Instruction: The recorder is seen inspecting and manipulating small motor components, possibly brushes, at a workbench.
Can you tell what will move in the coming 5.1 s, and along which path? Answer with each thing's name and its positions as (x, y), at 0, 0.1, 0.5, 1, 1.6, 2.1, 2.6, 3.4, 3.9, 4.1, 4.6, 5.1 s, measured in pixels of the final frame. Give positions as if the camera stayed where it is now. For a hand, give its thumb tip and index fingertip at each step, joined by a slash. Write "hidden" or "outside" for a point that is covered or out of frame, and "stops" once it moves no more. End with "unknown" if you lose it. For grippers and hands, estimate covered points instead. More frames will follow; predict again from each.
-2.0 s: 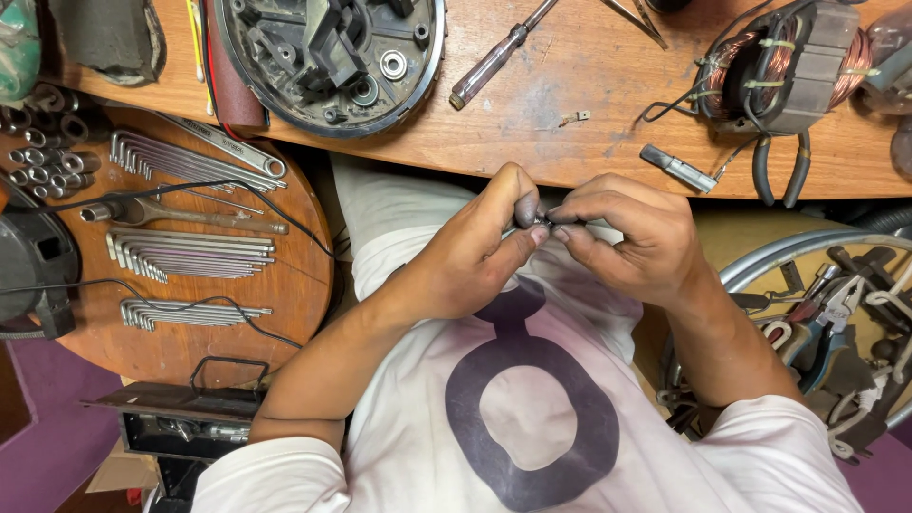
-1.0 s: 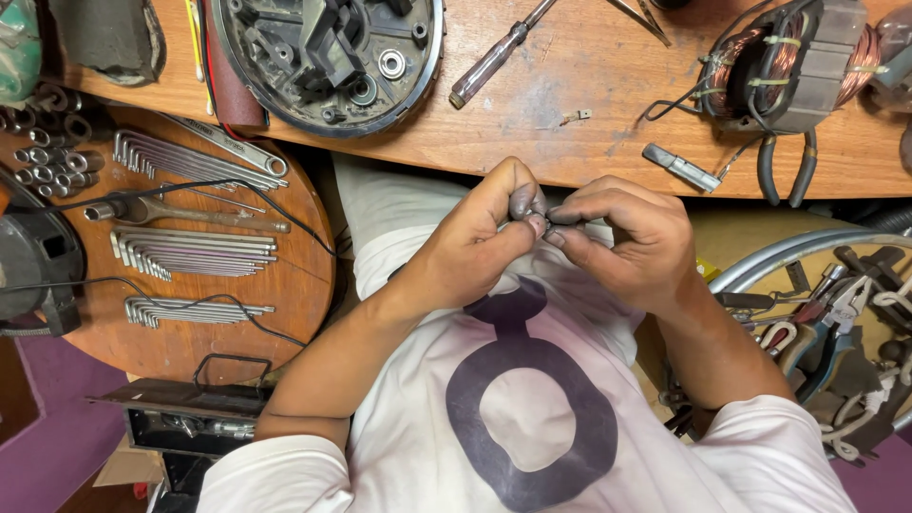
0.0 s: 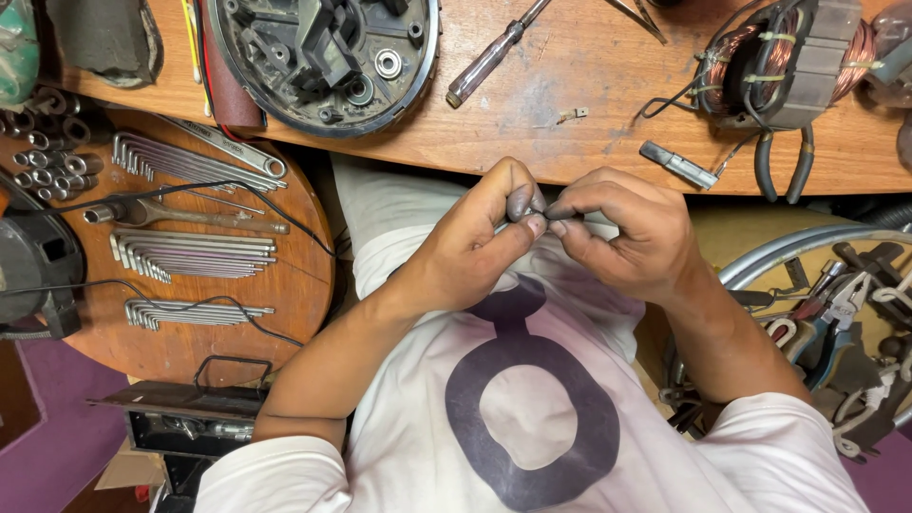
right hand: (557, 215)/(558, 216) (558, 217)/(558, 216) (549, 219)/(555, 219) (549, 216)/(547, 217) (536, 222)/(547, 217) (545, 216)/(555, 222) (555, 211)/(558, 206) (558, 216)/(560, 214) (554, 219)/(555, 219) (545, 219)/(547, 216) (543, 214)/(549, 208) (540, 212)/(543, 214)

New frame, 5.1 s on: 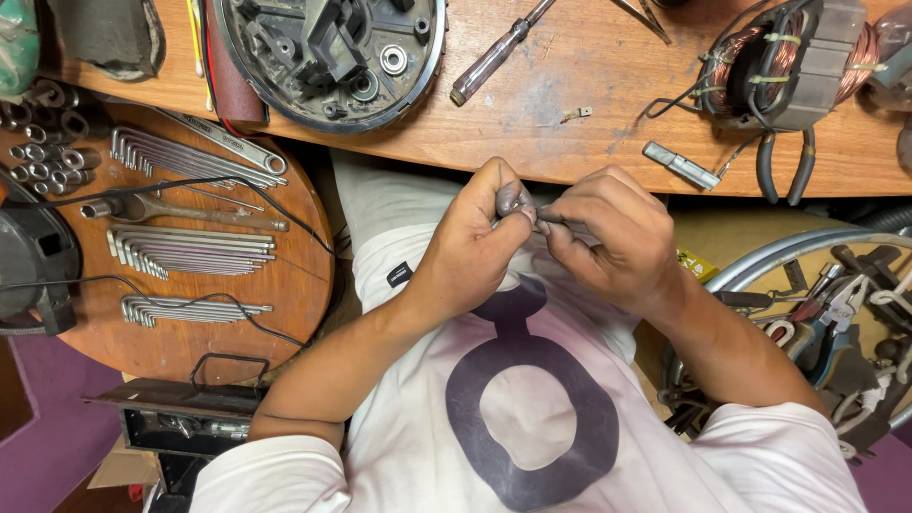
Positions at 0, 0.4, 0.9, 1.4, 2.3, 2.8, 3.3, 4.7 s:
grey metal carbon brush holder with spring: (529, 208) (536, 215) (545, 223) (553, 231) (536, 228) (531, 229) (535, 231) (545, 228)
left hand: (531, 215)/(511, 217) (539, 226)/(526, 233) (542, 246)/(537, 245) (548, 238)/(545, 229) (539, 233)/(557, 210) (548, 236)/(558, 213) (551, 242)/(557, 214) (555, 243)/(558, 207)
right hand: (545, 212)/(548, 214) (547, 223)/(553, 224) (555, 243)/(560, 237) (568, 228)/(566, 232) (575, 221)/(569, 231) (564, 222)/(554, 232) (569, 225)/(562, 234) (570, 223)/(573, 226)

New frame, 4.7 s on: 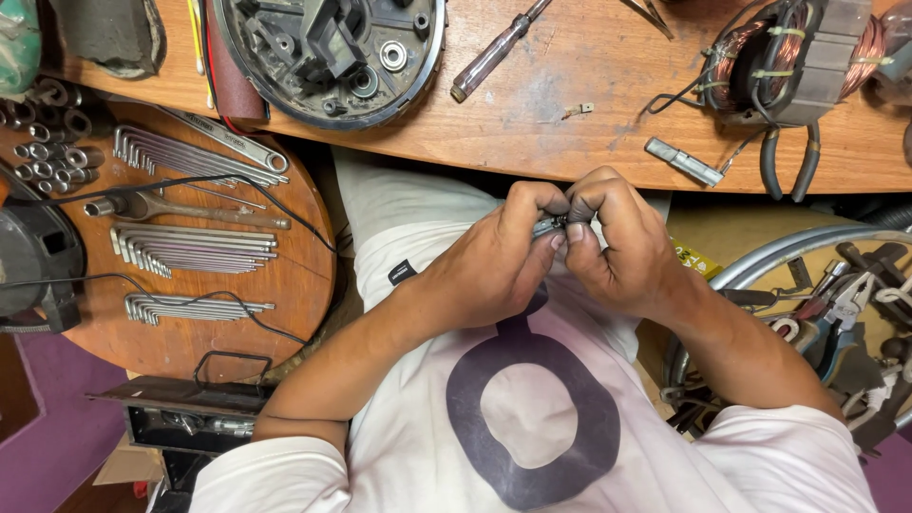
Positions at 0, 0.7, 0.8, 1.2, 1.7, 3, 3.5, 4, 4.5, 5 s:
grey metal carbon brush holder with spring: (547, 225) (568, 239) (570, 240) (561, 241) (557, 230) (563, 235) (529, 223) (551, 235) (538, 220) (531, 217)
left hand: (557, 240)/(560, 204) (569, 237)/(578, 225) (569, 237)/(579, 226) (582, 246)/(589, 227) (579, 234)/(585, 218) (582, 233)/(583, 212) (555, 232)/(556, 220) (555, 251)/(562, 245) (568, 225)/(573, 218) (556, 234)/(565, 216)
right hand: (572, 220)/(575, 223) (582, 220)/(579, 235) (586, 224)/(578, 234) (586, 228)/(571, 235) (588, 220)/(578, 232) (582, 222)/(565, 234) (573, 236)/(575, 215) (568, 241)/(573, 236) (575, 223)/(580, 208) (568, 216)/(574, 211)

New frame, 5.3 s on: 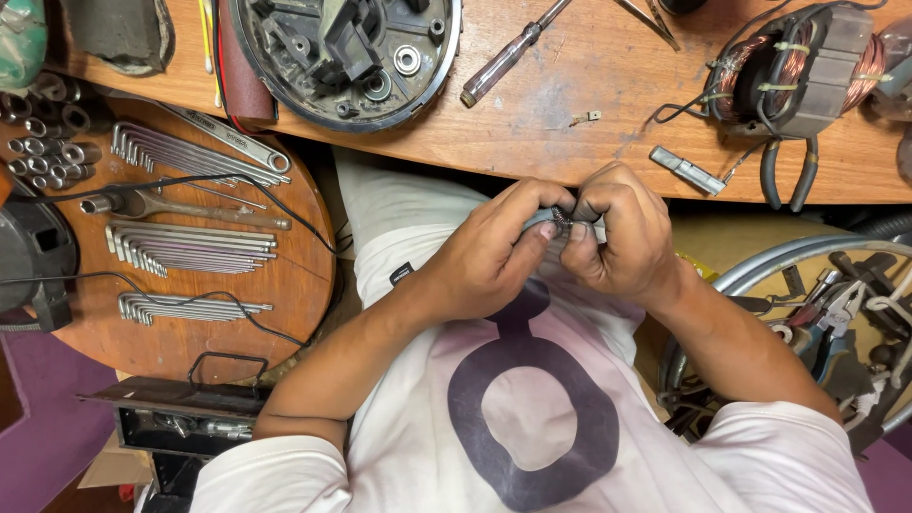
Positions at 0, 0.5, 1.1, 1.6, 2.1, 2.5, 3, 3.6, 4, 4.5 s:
grey metal carbon brush holder with spring: (542, 219) (551, 224) (558, 227) (561, 226) (553, 229) (554, 232) (556, 236) (564, 227) (544, 166) (544, 158)
left hand: (548, 223)/(574, 203) (562, 237)/(572, 205) (562, 239)/(573, 214) (560, 233)/(570, 218) (560, 238)/(569, 217) (562, 240)/(579, 218) (564, 241)/(568, 233) (560, 227)/(580, 220) (557, 175)/(558, 142) (551, 164)/(551, 138)
right hand: (577, 217)/(582, 215) (587, 219)/(590, 225) (581, 217)/(589, 223) (577, 214)/(586, 220) (585, 222)/(591, 232) (583, 223)/(591, 236) (583, 221)/(593, 235) (587, 210)/(594, 222) (586, 163)/(595, 160) (584, 156)/(596, 149)

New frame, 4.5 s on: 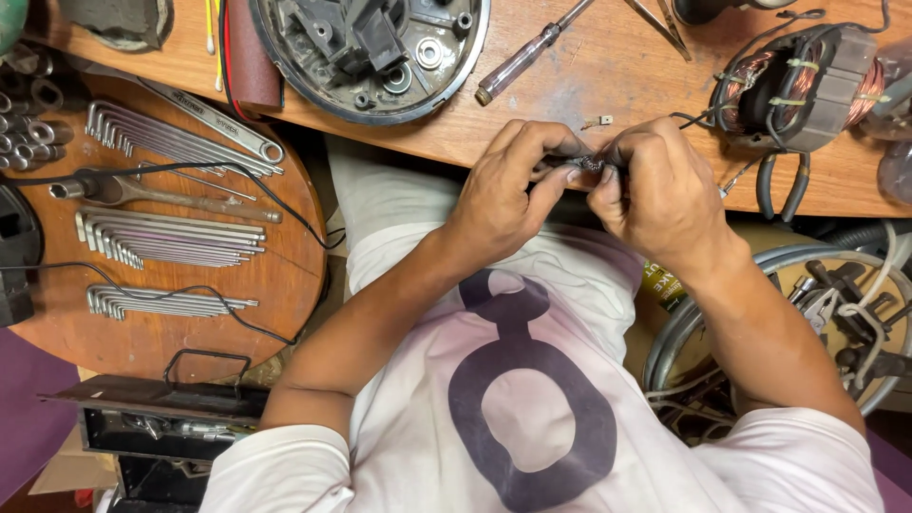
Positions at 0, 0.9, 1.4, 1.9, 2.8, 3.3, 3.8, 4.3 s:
grey metal carbon brush holder with spring: (566, 162) (567, 173) (575, 171) (578, 172) (576, 182) (569, 196) (562, 220) (566, 225)
left hand: (573, 168)/(576, 143) (578, 174)/(584, 171) (576, 170)/(593, 159) (589, 178)/(597, 159) (591, 188)/(597, 145) (584, 211)/(597, 182) (589, 229)/(599, 207) (590, 234)/(593, 209)
right hand: (605, 163)/(615, 157) (602, 163)/(616, 151) (606, 163)/(619, 161) (615, 163)/(626, 166) (628, 177)/(639, 181) (632, 200)/(631, 207) (624, 201)/(627, 210) (618, 201)/(624, 209)

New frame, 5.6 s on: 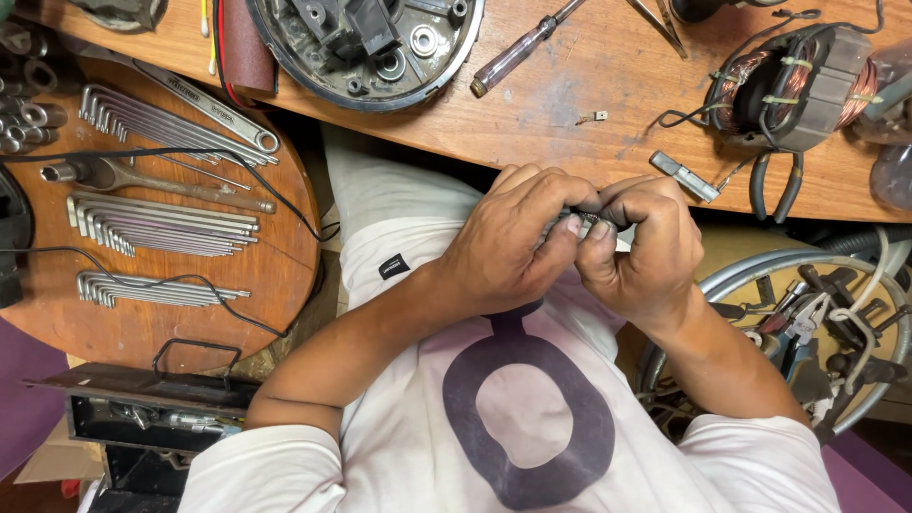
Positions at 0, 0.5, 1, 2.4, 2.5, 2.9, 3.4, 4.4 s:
grey metal carbon brush holder with spring: (573, 219) (566, 219) (567, 220) (556, 225) stops
left hand: (581, 219)/(600, 201) (586, 229)/(598, 203) (587, 222)/(598, 198) (576, 231)/(596, 199) (575, 232)/(598, 205) (575, 232)/(595, 223) (579, 226)/(602, 197) (583, 232)/(595, 204)

